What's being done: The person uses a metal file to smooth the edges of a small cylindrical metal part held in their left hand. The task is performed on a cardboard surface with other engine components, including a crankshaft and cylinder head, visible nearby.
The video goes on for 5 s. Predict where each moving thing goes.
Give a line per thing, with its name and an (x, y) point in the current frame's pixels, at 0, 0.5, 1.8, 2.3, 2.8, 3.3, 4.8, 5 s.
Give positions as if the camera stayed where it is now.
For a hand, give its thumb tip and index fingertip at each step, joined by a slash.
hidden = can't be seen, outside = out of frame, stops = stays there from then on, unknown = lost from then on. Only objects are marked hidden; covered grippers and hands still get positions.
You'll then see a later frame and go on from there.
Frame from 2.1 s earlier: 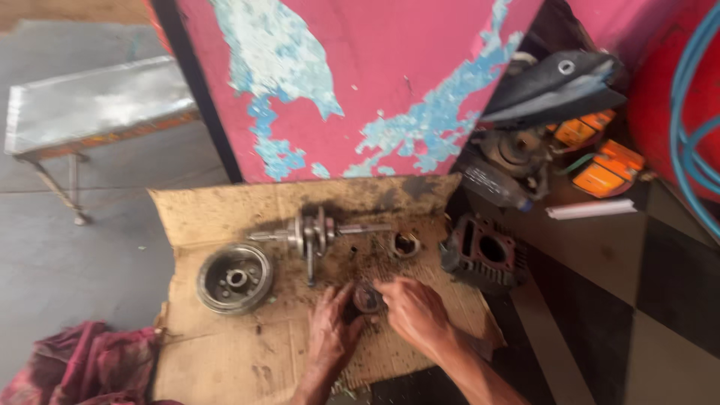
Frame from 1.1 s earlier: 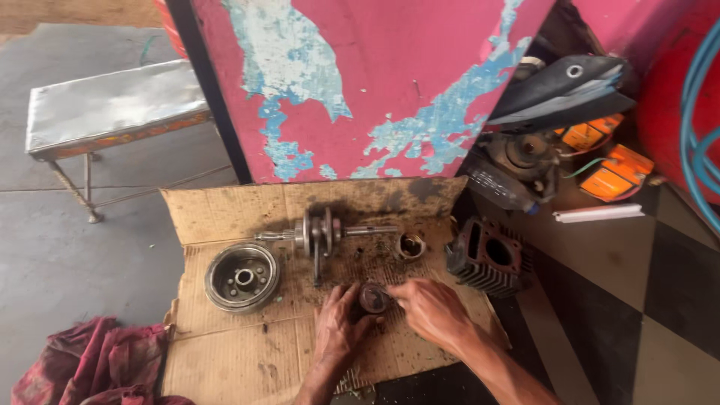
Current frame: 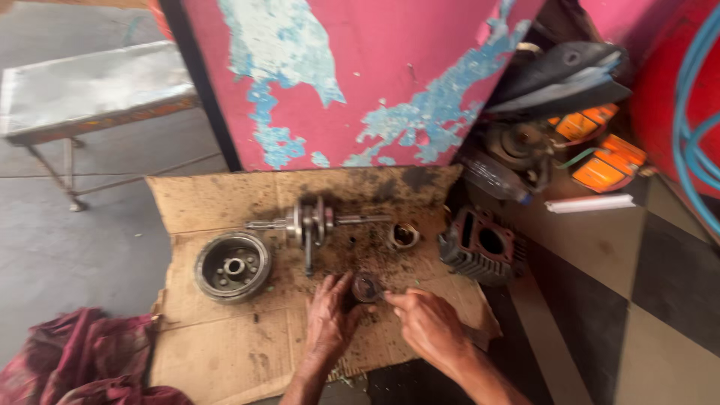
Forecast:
right hand: (403, 310)/(394, 298) (397, 311)/(389, 298) (403, 311)/(390, 297) (397, 301)/(389, 287) (398, 309)/(392, 290) (403, 311)/(385, 294) (397, 297)/(386, 283) (391, 299)/(382, 284)

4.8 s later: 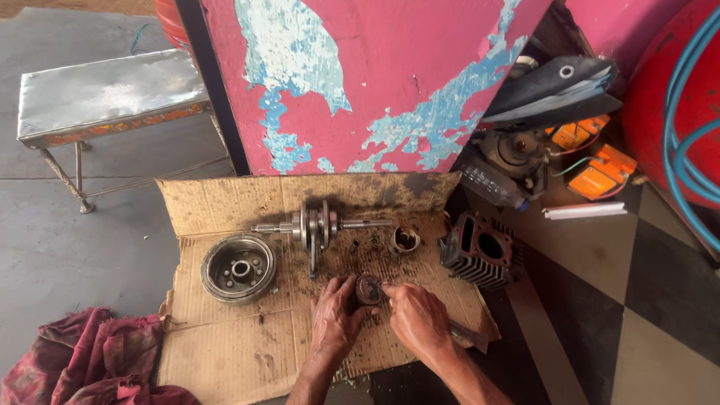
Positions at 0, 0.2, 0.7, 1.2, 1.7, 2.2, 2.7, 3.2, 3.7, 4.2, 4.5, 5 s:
small thin metal file: (382, 287) (385, 289) (386, 289) (355, 269) (373, 285) (378, 273) (401, 268) (391, 279) (387, 268) (356, 261) (370, 270) (395, 301)
left hand: (374, 314)/(354, 278) (371, 310)/(355, 273) (372, 307)/(357, 269) (373, 290)/(355, 256) (375, 307)/(362, 273) (373, 301)/(354, 260) (374, 297)/(354, 243) (387, 293)/(373, 258) (375, 314)/(361, 270) (368, 308)/(359, 272) (372, 307)/(362, 268) (379, 317)/(362, 274)
right hand: (403, 302)/(391, 288) (397, 304)/(388, 288) (397, 304)/(393, 287) (367, 292)/(356, 263) (377, 297)/(375, 274) (379, 281)/(377, 261) (398, 281)/(401, 261) (395, 292)/(388, 267) (383, 275)/(389, 252) (355, 274)/(354, 244) (374, 286)/(374, 262) (395, 310)/(394, 292)

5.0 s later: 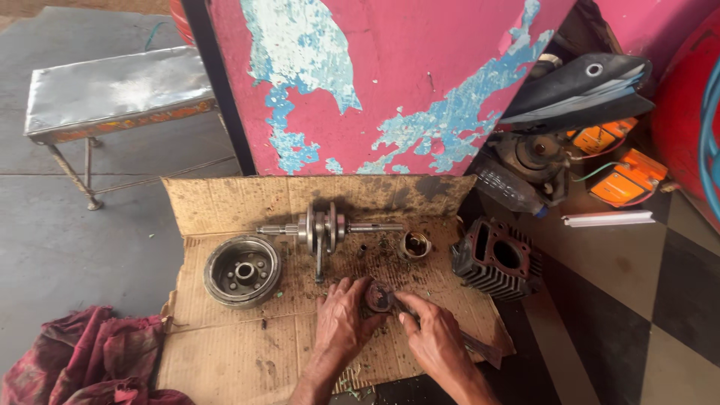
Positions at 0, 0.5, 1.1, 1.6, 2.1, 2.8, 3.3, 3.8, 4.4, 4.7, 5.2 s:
small thin metal file: (401, 305) (389, 289) (390, 290) (393, 295) (392, 296) (389, 293) (389, 291) (393, 295) (394, 284) stops
right hand: (401, 315)/(400, 296) (411, 303)/(397, 288) (401, 306)/(397, 289) (411, 310)/(402, 295) (411, 315)/(399, 294) (406, 314)/(398, 289) (404, 311)/(400, 299) (407, 316)/(398, 292) (404, 302)/(399, 283) stops

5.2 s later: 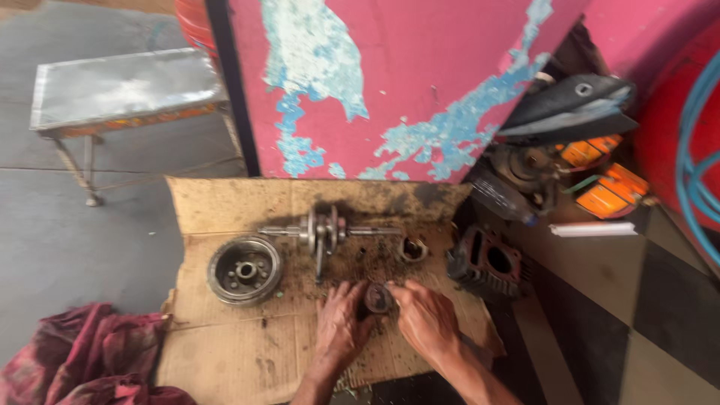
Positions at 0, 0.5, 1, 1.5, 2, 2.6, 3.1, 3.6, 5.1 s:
small cylindrical metal piston: (378, 298) (379, 302) (377, 300) (376, 300) (373, 299) (370, 290) (369, 294) (362, 296) (376, 295)
small thin metal file: (388, 286) (387, 287) (384, 285) (383, 286) (375, 291) (425, 316) (422, 316) (389, 303) (397, 313)
left hand: (377, 322)/(366, 284) (375, 322)/(364, 283) (376, 320)/(360, 280) (374, 323)/(362, 281) (378, 321)/(362, 279) (364, 283)/(372, 264) (374, 310)/(373, 276) (367, 317)/(358, 276) (382, 317)/(363, 289)
right hand: (405, 302)/(397, 286) (406, 305)/(395, 289) (408, 300)/(392, 282) (409, 298)/(390, 285) (394, 305)/(384, 295) (421, 324)/(418, 305) (419, 323)/(416, 303) (383, 307)/(380, 281) (394, 323)/(390, 300)

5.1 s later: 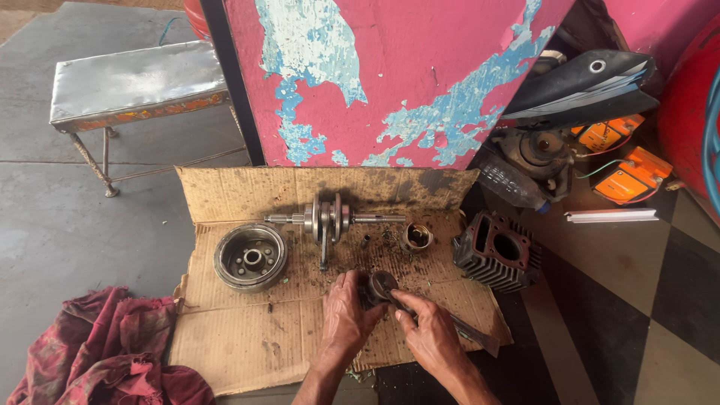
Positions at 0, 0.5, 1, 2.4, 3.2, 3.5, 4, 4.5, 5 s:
small thin metal file: (399, 304) (402, 302) (400, 305) (385, 284) (388, 283) (387, 287) (383, 286) (381, 301) (385, 295)
right hand: (397, 314)/(393, 291) (400, 312)/(395, 289) (397, 314)/(395, 294) (400, 295)/(392, 284) (403, 295)/(395, 283) (401, 302)/(395, 287) (400, 302)/(391, 285) (395, 316)/(389, 301) (392, 307)/(387, 294)

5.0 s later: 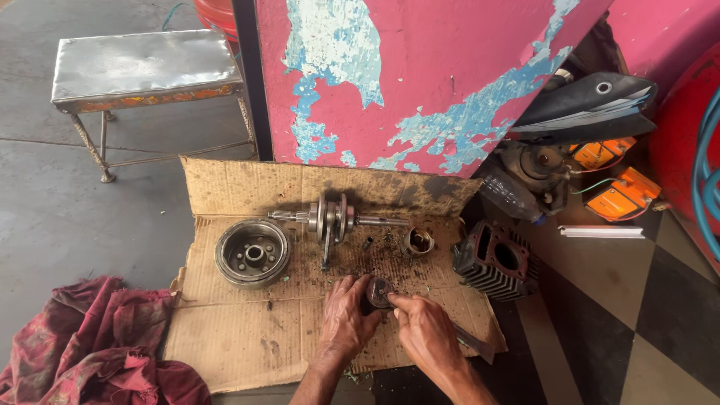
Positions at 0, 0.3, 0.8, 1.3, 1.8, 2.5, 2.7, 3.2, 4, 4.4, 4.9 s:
small thin metal file: (389, 298) (388, 297) (379, 284) (385, 289) (389, 294) (382, 291) (384, 284) (383, 288) (385, 294) (381, 290) (384, 287)

